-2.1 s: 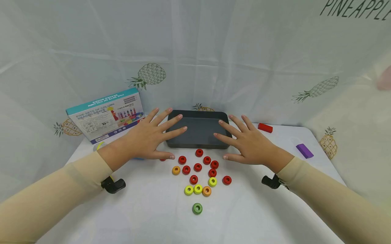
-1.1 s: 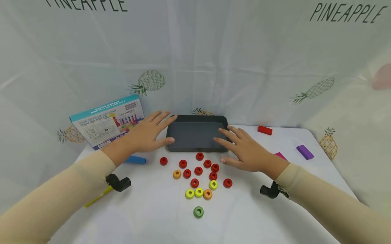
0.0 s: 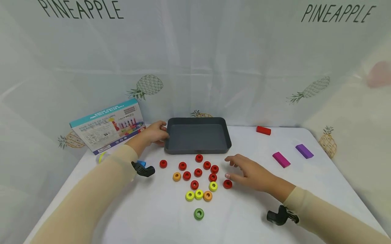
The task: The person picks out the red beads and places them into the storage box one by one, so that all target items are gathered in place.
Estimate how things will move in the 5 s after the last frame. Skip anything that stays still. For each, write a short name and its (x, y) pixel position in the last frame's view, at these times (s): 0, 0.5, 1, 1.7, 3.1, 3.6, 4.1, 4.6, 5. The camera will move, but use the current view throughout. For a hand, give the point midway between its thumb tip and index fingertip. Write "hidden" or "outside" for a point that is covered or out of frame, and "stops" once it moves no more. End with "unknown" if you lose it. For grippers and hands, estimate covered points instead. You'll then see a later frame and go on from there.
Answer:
red bead: (227, 184) (227, 184) (227, 185) (231, 154) (209, 119) (202, 117) (199, 121) (196, 125) (195, 126)
right hand: (226, 171) (227, 187) (227, 190) (231, 159) (210, 121) (202, 118) (199, 121) (197, 126) (197, 127)

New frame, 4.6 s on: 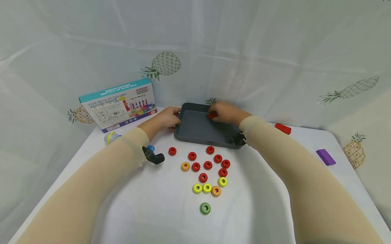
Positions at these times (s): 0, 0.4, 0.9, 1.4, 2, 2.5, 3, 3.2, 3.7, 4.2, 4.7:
red bead: (225, 163) (225, 163) (225, 163) (225, 163) (225, 163) (226, 164) (226, 162) (226, 154) (226, 128) (223, 113) (223, 111)
right hand: (212, 116) (212, 117) (213, 113) (215, 123) (225, 157) (225, 168) (225, 167) (226, 159) (226, 132) (224, 113) (225, 112)

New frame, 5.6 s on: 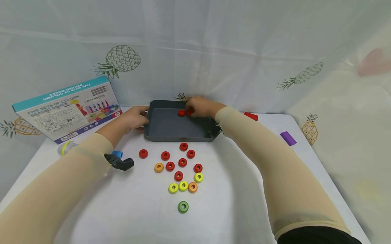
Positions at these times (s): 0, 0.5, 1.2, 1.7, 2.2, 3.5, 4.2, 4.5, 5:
red bead: (198, 168) (198, 168) (198, 168) (198, 168) (198, 168) (187, 119) (184, 112) (184, 116) (183, 119)
right hand: (190, 114) (193, 108) (193, 117) (196, 151) (197, 172) (187, 121) (184, 112) (184, 116) (183, 118)

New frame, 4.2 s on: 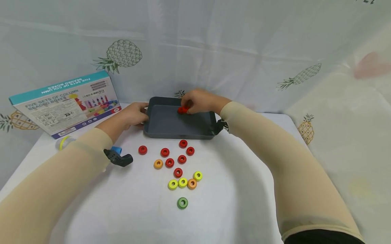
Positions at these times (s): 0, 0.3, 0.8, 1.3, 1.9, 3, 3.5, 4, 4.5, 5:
red bead: (190, 151) (190, 151) (190, 151) (190, 151) (190, 151) (191, 151) (190, 140) (191, 115) stops
right hand: (185, 109) (184, 114) (182, 116) (180, 114) (188, 135) (188, 156) (189, 144) (191, 117) stops

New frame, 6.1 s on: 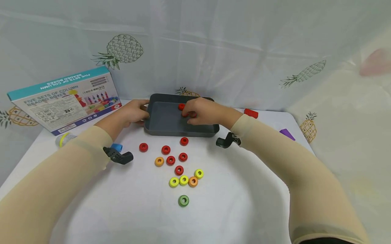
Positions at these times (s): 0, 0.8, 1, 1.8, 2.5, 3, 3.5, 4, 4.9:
red bead: (183, 157) (183, 157) (183, 157) (182, 139) (180, 115) (178, 107) (174, 109) (174, 111) (174, 113)
right hand: (186, 120) (181, 158) (180, 162) (180, 143) (177, 118) (176, 109) (172, 112) (172, 113) (178, 123)

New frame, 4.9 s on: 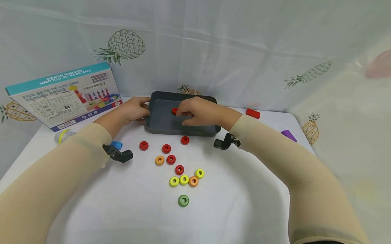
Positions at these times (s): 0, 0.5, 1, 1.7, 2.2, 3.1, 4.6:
red bead: (185, 140) (185, 140) (186, 141) (187, 143) (191, 115) (200, 103) hidden
right hand: (180, 122) (183, 145) (184, 148) (186, 146) (190, 118) (201, 104) (185, 124)

